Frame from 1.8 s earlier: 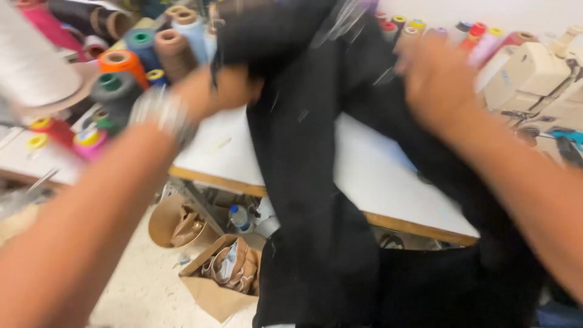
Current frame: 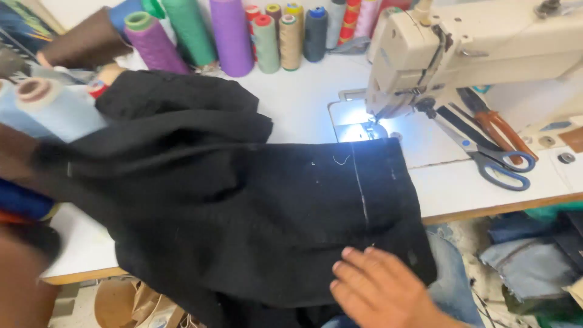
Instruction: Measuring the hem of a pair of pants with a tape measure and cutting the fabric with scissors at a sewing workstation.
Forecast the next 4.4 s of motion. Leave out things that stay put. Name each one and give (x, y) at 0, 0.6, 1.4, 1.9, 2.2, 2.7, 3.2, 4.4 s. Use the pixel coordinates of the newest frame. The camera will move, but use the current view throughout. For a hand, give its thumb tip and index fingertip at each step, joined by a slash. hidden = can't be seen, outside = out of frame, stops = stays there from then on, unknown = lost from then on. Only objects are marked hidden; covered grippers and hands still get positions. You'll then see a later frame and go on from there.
black pants: (223, 196) (194, 186) (218, 178) (223, 180) (231, 188) stops
green tape measure: hidden hidden (400, 256) (400, 256) (390, 289) (550, 253) (543, 314) (449, 232)
left hand: (88, 155)/(164, 153) (303, 195)/(286, 158) (365, 212)/(343, 176) (363, 212)/(342, 176) (360, 205)/(346, 187) (361, 212)/(367, 200) (369, 218)/(370, 206) (422, 249)/(391, 215)
right hand: (336, 294)/(333, 288) (362, 292)/(357, 285) (371, 238)/(369, 213) (444, 244)/(443, 235) outside/(397, 311) (547, 259)/(547, 243) (547, 278)/(542, 274) (417, 202)/(404, 203)

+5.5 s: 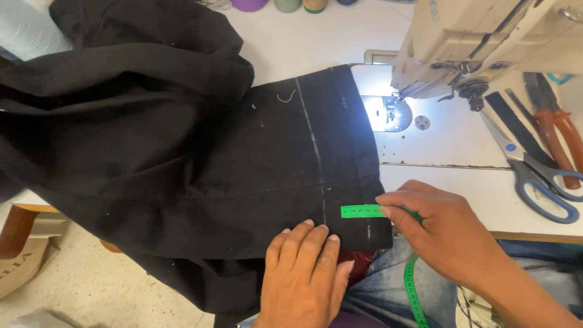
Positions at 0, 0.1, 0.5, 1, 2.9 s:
green tape measure: (412, 260) (407, 260) (390, 262) (391, 259) outside
left hand: (352, 261)/(338, 240) (351, 263)/(337, 240) (350, 260)/(335, 233) (351, 258)/(336, 230) (342, 291)/(345, 274)
right hand: (387, 208)/(376, 204) (377, 208)/(370, 203) (368, 212)/(361, 203) (380, 207)/(368, 202) (444, 265)/(420, 241)

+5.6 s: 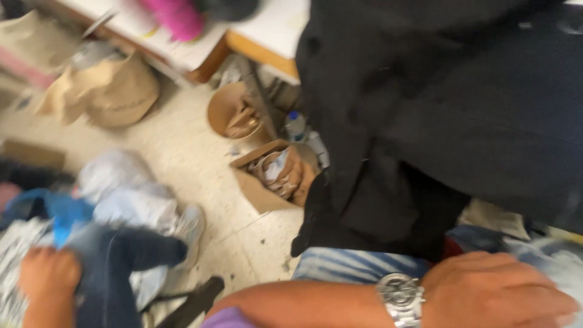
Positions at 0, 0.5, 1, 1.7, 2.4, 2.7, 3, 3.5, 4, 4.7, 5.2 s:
black pants: (428, 118) (428, 118) (459, 61) (464, 63) (462, 56) (469, 55) (471, 59) (477, 70) (479, 73) (480, 72) (475, 70)
blue-handled scissors: hidden outside (568, 319) (569, 311) (571, 307) (570, 316) outside outside outside outside outside
left hand: (547, 324)/(574, 307) outside outside outside outside outside outside outside outside outside outside

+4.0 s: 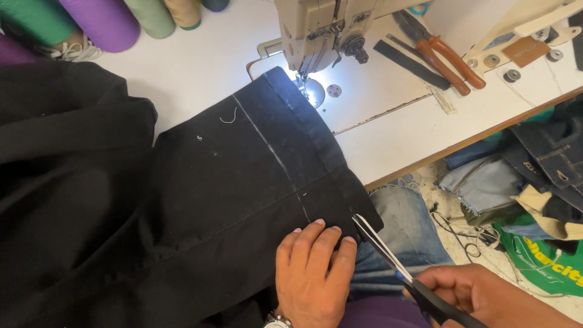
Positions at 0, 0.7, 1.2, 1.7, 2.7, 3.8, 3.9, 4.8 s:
blue-handled scissors: (404, 276) (382, 262) (382, 257) (377, 242) (377, 236) (383, 249) (382, 249) (382, 260)
left hand: (344, 233)/(350, 243) (352, 238)/(355, 245) (349, 244)/(353, 248) (356, 249)/(355, 252) (324, 202)/(328, 188) (331, 211)/(339, 205) (337, 199)/(336, 193) (332, 206)/(337, 193)
right hand: (418, 321)/(397, 292) (382, 309)/(366, 280) (379, 306)/(369, 276) (365, 286)/(360, 253) (375, 271)/(372, 235) (384, 294)/(382, 253) (386, 297)/(382, 251) (415, 274)/(383, 260)

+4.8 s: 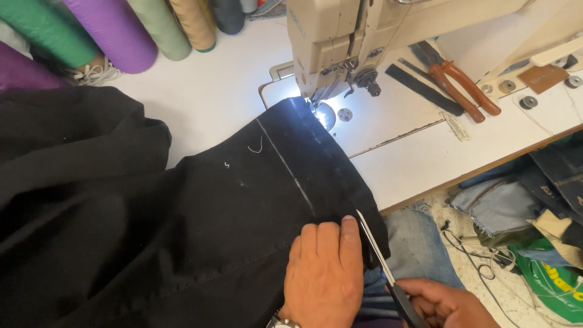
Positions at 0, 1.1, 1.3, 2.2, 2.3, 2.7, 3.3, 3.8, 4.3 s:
black pants: (169, 219) (184, 217) (185, 218) (179, 216) (180, 217) (181, 215) stops
blue-handled scissors: (392, 284) (386, 282) (382, 272) (381, 256) (381, 255) (383, 264) (380, 246) (380, 240) (388, 237)
left hand: (342, 232)/(347, 219) (365, 251)/(370, 237) (364, 251)/(369, 238) (373, 262)/(373, 250) (374, 262)/(372, 250) (372, 259)/(372, 250) (373, 264)/(376, 258) (376, 268)/(380, 264) (385, 275)/(381, 275)
right hand: (427, 302)/(393, 283) (377, 318)/(371, 282) (378, 309)/(368, 279) (378, 288)/(363, 270) (378, 287)/(362, 270) (377, 300)/(361, 281) (375, 276)/(362, 265) (380, 274)/(361, 252) (389, 270)/(375, 255)

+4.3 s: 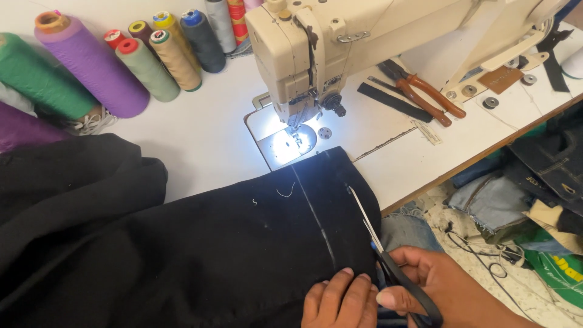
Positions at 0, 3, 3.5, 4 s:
black pants: (180, 246) hidden hidden outside

